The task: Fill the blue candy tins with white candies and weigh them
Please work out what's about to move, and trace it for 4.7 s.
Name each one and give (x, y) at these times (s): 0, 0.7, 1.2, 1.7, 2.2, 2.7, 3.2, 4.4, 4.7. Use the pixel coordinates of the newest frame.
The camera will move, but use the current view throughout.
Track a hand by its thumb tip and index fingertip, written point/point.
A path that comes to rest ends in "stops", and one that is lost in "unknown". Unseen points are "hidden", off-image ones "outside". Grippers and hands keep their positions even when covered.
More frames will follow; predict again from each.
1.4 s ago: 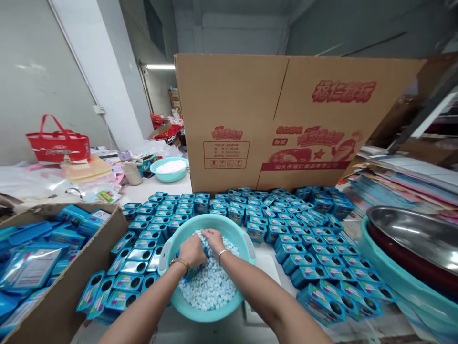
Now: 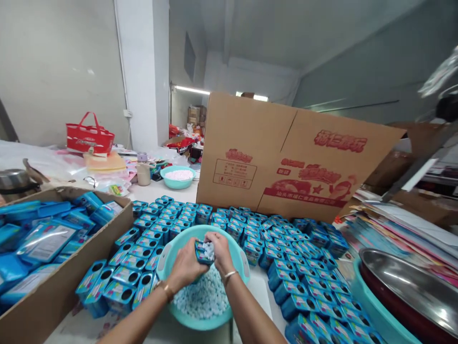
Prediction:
pair of blue candy tins: (204, 252) (202, 246) (197, 255) (206, 249) (189, 281) outside (97, 318) (94, 311) (94, 311)
blue candy tin: hidden hidden hidden hidden hidden hidden hidden outside (23, 333)
blue candy tin: hidden hidden hidden hidden hidden hidden hidden outside (25, 278)
left hand: (205, 259)/(201, 239) (205, 261)/(200, 239) (190, 262)/(206, 243) (213, 260)/(203, 236) (194, 309)/(187, 255) outside/(100, 325) (116, 320)/(55, 317) unknown
right hand: (206, 228)/(207, 235) (219, 224)/(210, 229) (229, 235)/(225, 233) (236, 235)/(222, 231) (224, 281)/(213, 250) (155, 335)/(151, 315) outside outside (51, 312)/(41, 270)

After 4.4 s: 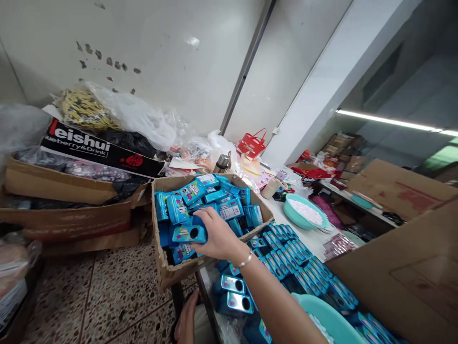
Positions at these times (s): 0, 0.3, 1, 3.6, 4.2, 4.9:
blue candy tin: (188, 233) outside outside outside outside outside
blue candy tin: (196, 222) (303, 283) outside outside outside outside
right hand: (195, 249)/(194, 217) (311, 333)/(341, 305) outside unknown

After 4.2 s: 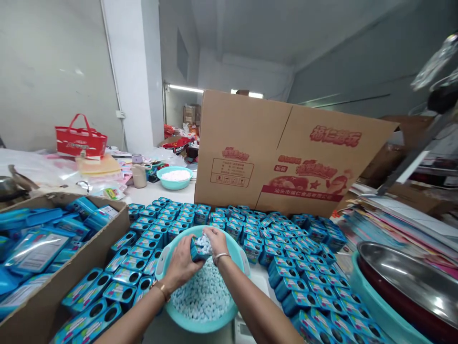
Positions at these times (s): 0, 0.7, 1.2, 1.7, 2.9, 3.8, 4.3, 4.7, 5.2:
blue candy tin: (200, 253) (196, 260) (196, 260) (200, 265) (201, 254) (200, 263) (185, 272) (186, 275) (196, 272)
blue candy tin: (200, 244) (196, 249) (195, 249) (204, 256) (201, 244) (201, 249) (187, 250) (185, 250) (194, 253)
left hand: (200, 261)/(197, 239) (199, 261)/(194, 239) (198, 267)/(195, 240) (197, 266)/(200, 249) (203, 260)/(199, 239) (205, 269)/(197, 244) (194, 282)/(185, 252) (193, 285)/(185, 254) (202, 279)/(197, 252)
right hand: (203, 229)/(203, 233) (200, 229)/(199, 233) (213, 228)/(204, 233) (203, 242)/(203, 248) (205, 226)/(203, 235) (219, 235)/(211, 239) (192, 307)/(193, 288) (208, 260)/(207, 264) (216, 230)/(214, 230)

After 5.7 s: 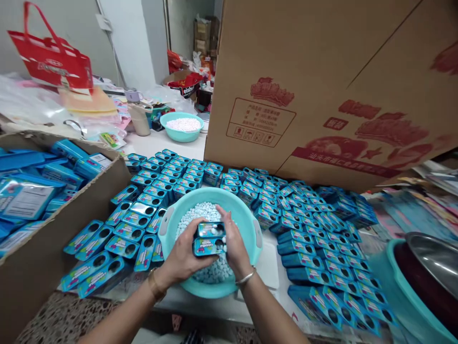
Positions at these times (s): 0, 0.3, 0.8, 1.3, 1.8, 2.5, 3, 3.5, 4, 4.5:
blue candy tin: (210, 247) (210, 245) (193, 272) (171, 294) outside (154, 296) stops
blue candy tin: (211, 229) (210, 229) (206, 249) (188, 264) (115, 314) (141, 279) stops
blue candy tin: hidden hidden hidden hidden hidden hidden outside hidden (32, 320) (198, 283)
blue candy tin: hidden hidden hidden hidden hidden outside outside outside (200, 257) (247, 273)
left hand: (213, 256)/(206, 222) (216, 253)/(210, 222) (195, 293)/(201, 235) (173, 331)/(189, 249) (126, 343)/(109, 306) (161, 331)/(96, 321) outside unknown
right hand: (230, 212)/(219, 207) (223, 219)/(217, 210) (239, 233)/(230, 230) (238, 244)/(228, 237) (168, 313)/(161, 291) (105, 313)/(96, 291) outside outside (187, 293)/(201, 260) (249, 288)/(262, 274)

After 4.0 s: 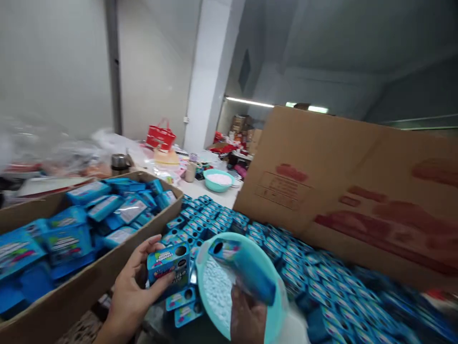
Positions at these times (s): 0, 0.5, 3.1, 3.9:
blue candy tin: (169, 265) (237, 300) (235, 257) (233, 263)
blue candy tin: (245, 268) (278, 304) (239, 250) (236, 254)
left hand: (173, 268)/(158, 239) (235, 278)/(232, 269) (236, 266)/(237, 245) (233, 268)/(234, 246)
right hand: (237, 290)/(246, 271) (279, 319)/(291, 306) (250, 240)/(247, 243) (246, 237)/(244, 243)

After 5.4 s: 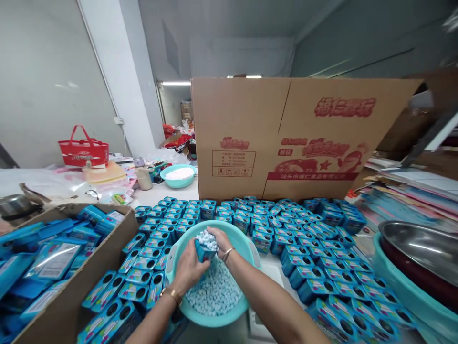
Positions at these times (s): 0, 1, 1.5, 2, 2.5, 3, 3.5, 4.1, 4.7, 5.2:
blue candy tin: (203, 252) (203, 259) (202, 260) (197, 258) (193, 259) (200, 258) (197, 255) (203, 265) (201, 279) (205, 279)
blue candy tin: (205, 244) (202, 248) (201, 248) (196, 246) (194, 246) (200, 246) (198, 243) (206, 250) (207, 258) (211, 258)
left hand: (206, 258)/(199, 240) (204, 263)/(197, 240) (205, 263)/(199, 240) (203, 267)/(194, 240) (196, 268)/(191, 239) (203, 267)/(198, 239) (194, 260)/(198, 236) (207, 272)/(204, 243) (205, 295)/(203, 249) (201, 292)/(203, 244)
right hand: (207, 226)/(206, 231) (205, 230)/(202, 234) (208, 225)/(202, 230) (205, 298)/(200, 274) (216, 253)/(218, 255) (216, 221)/(218, 223) (222, 236)/(221, 234) (233, 233)/(223, 237) (225, 263)/(219, 247) (228, 273)/(224, 257)

